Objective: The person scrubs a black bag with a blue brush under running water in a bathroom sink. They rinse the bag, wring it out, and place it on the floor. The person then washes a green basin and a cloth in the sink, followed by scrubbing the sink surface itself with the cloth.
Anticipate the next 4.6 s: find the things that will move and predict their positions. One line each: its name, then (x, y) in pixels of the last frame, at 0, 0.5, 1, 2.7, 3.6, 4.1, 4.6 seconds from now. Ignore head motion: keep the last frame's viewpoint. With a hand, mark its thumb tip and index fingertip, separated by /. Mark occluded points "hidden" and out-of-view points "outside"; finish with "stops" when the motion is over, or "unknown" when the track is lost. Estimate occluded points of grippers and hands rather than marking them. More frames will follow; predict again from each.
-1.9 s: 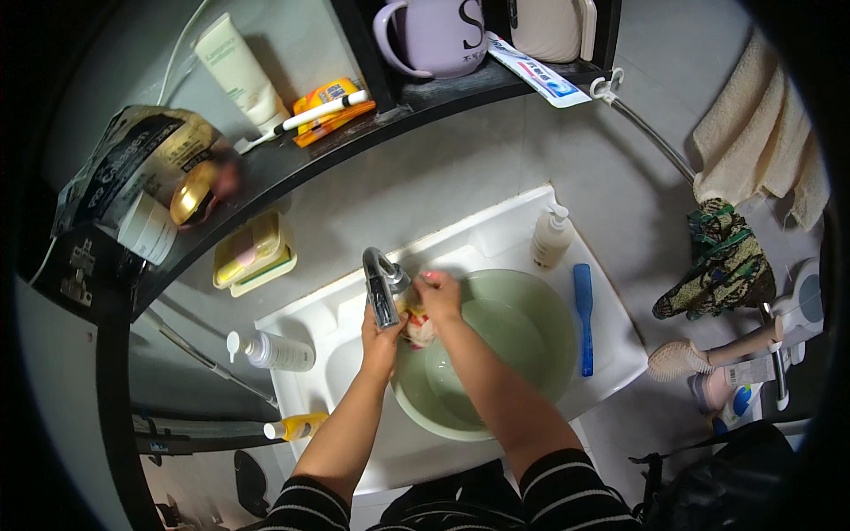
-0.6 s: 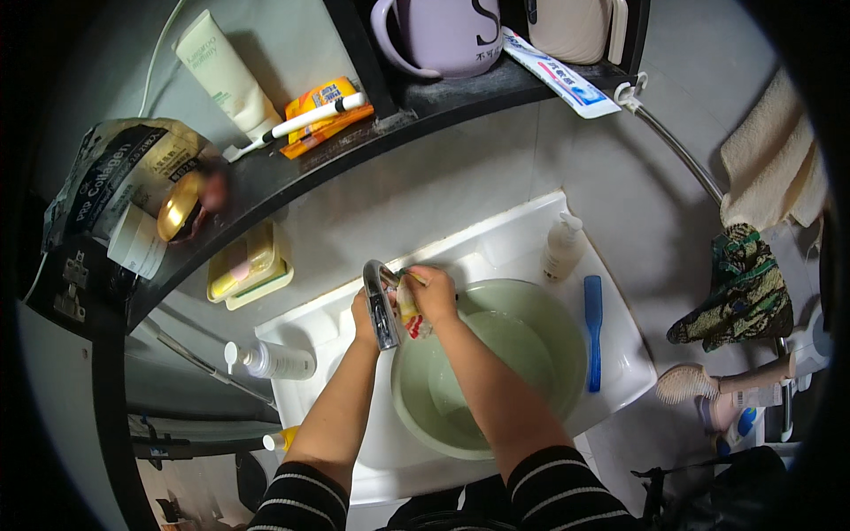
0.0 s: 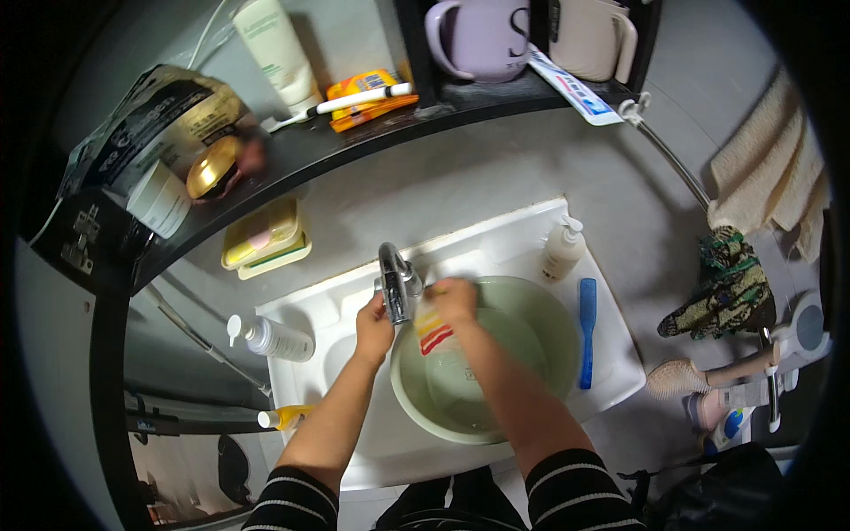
colorful patterned cloth: (430, 327) (444, 371) (525, 423) outside outside outside outside
pale green plastic basin: (485, 358) (488, 360) (485, 400) outside outside stops
left hand: (398, 307)/(399, 293) (426, 393)/(429, 388) (398, 437)/(404, 423) outside outside outside outside
right hand: (429, 294)/(432, 293) (438, 362)/(427, 348) (526, 438)/(546, 407) outside outside outside outside

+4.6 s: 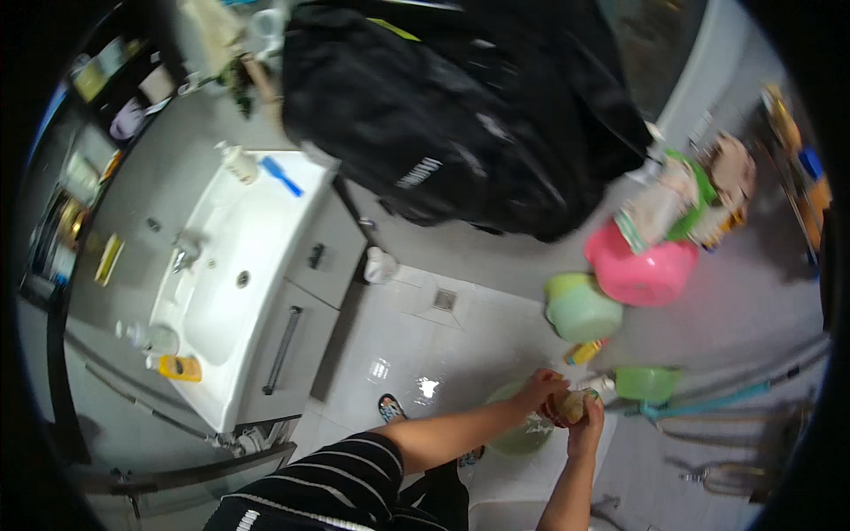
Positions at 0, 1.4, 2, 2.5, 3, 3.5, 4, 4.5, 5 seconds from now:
colorful patterned cloth: (568, 406) (282, 262) (323, 185) (283, 182) (297, 184) (312, 170) (307, 161) (254, 299) (264, 275)
blue long-handled brush: (246, 161) (246, 161) (270, 172) (232, 219) (222, 242) (240, 228) (223, 247) (206, 259) (212, 275)
left hand: (563, 384)/(555, 382) (253, 268)/(251, 267) (304, 193)/(305, 187) (266, 260)/(267, 254) (261, 285)/(261, 280) (272, 271)/(273, 268) (253, 289)/(254, 286) (234, 295)/(234, 291) (239, 306)/(240, 302)
right hand: (586, 397)/(582, 390) (273, 294)/(268, 290) (319, 188)/(315, 167) (285, 186)/(276, 182) (303, 197)/(290, 193) (310, 187)/(307, 179) (303, 186)/(300, 174) (265, 298)/(260, 296) (265, 284)/(264, 282)

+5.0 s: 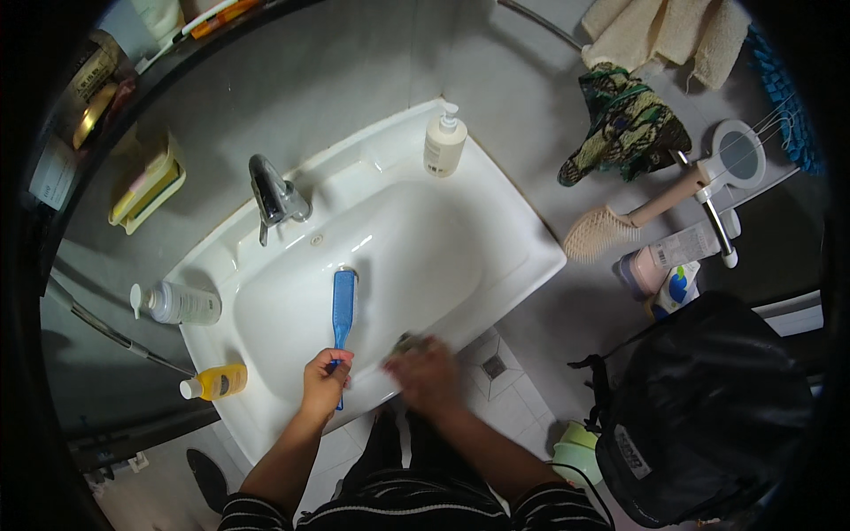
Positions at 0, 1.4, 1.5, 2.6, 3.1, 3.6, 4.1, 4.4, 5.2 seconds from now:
colorful patterned cloth: (406, 350) (349, 202) (344, 212) (254, 300) (262, 340) (269, 419) (278, 350) (377, 289) (464, 261)
blue long-handled brush: (341, 329) (504, 227) stops
yellow bottle with white cap: (216, 382) (216, 382) (216, 382) (216, 382) (215, 383) (191, 427) (210, 403) (216, 376) (213, 366)
left hand: (350, 360)/(352, 356) (331, 299)/(310, 277) (327, 291)/(305, 269) (314, 390)/(304, 378) (234, 386)/(213, 383) (206, 427)/(194, 427) (227, 402)/(213, 397) (232, 374)/(219, 369) (231, 369)/(206, 360)
right hand: (405, 366)/(404, 360) (352, 215)/(342, 202) (349, 220)/(339, 209) (265, 302)/(251, 294) (276, 348)/(253, 340) (295, 427)/(275, 435) (300, 374)/(280, 361) (375, 295)/(369, 291) (442, 282)/(442, 277)

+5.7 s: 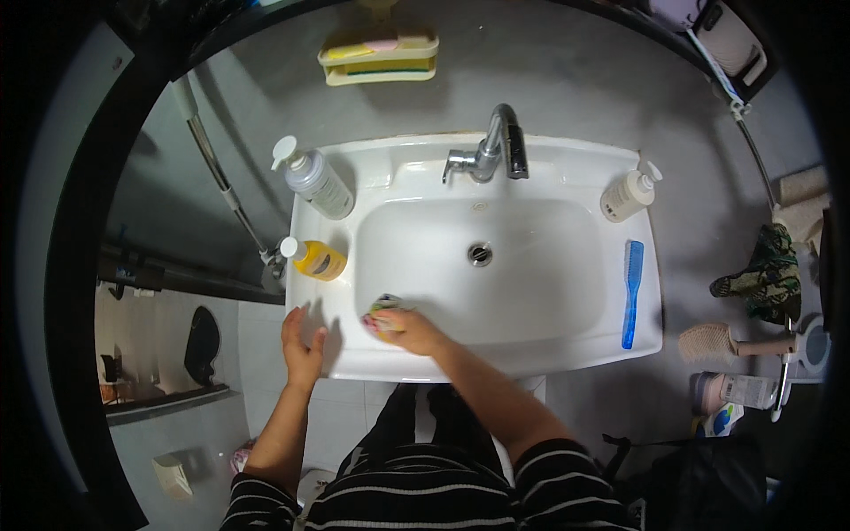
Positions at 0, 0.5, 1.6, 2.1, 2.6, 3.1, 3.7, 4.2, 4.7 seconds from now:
colorful patterned cloth: (384, 312) (390, 348) (439, 331) (396, 349) (441, 341) (602, 371) (441, 388) (463, 451) (467, 398)
left hand: (321, 332)/(299, 310) (300, 387)/(288, 366) (328, 384)/(331, 358) (321, 381)/(326, 357) (320, 373)/(324, 356) (330, 374)/(337, 355) (382, 364)/(395, 348) (464, 462)/(472, 443) (456, 412)/(494, 394)
right hand: (385, 334)/(381, 317) (392, 379)/(375, 368) (418, 346)/(419, 340) (396, 369)/(388, 364) (436, 355)/(434, 347) (579, 375)/(588, 365) (442, 395)/(456, 381) (470, 467)/(483, 444) (481, 368)/(480, 343)

